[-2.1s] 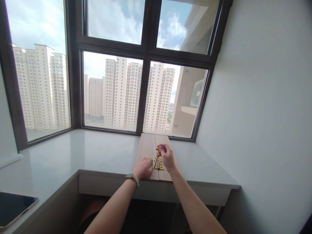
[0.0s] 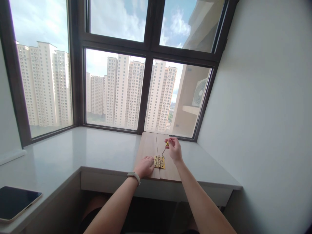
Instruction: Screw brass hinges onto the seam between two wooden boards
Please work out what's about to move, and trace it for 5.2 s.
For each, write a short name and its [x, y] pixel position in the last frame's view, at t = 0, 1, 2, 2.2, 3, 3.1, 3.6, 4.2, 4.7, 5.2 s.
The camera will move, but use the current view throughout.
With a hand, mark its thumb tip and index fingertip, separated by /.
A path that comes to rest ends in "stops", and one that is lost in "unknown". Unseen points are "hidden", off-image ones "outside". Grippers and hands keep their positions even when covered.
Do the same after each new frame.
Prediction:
right hand: [170, 139]/[169, 140] [171, 140]/[170, 142] [170, 139]/[169, 141] [171, 138]/[169, 140] [165, 142]/[165, 144] [165, 142]/[165, 143] [168, 140]/[167, 142] [166, 137]/[165, 139] [163, 139]/[163, 140] [167, 141]/[166, 142]

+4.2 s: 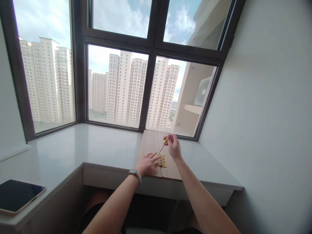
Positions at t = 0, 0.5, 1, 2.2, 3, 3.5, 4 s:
yellow and black screwdriver: [165, 143] [162, 144] [166, 145] [169, 152] [173, 149] [175, 147] [171, 150]
left hand: [159, 164]/[162, 157] [157, 163]/[159, 155] [154, 161]/[154, 160] [154, 161]/[154, 162] [160, 160]/[158, 161] [165, 161]/[165, 162] [166, 163]/[166, 164]
right hand: [169, 136]/[168, 137] [166, 137]/[165, 138] [170, 139]/[168, 140] [176, 148]/[173, 148] [182, 145]/[176, 145] [180, 142]/[177, 142] [173, 144]/[171, 142]

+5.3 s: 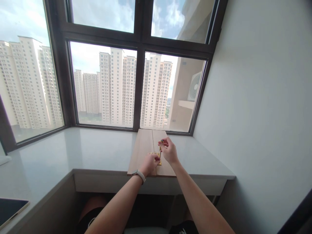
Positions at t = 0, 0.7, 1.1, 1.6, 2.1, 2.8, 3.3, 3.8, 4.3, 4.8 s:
left hand: [159, 161]/[160, 162] [150, 156]/[151, 153] [146, 159]/[145, 156] stops
right hand: [159, 141]/[161, 142] [160, 140]/[162, 141] [161, 139]/[159, 139] [157, 140]/[156, 139] [159, 140]/[162, 141] [160, 141]/[159, 140] stops

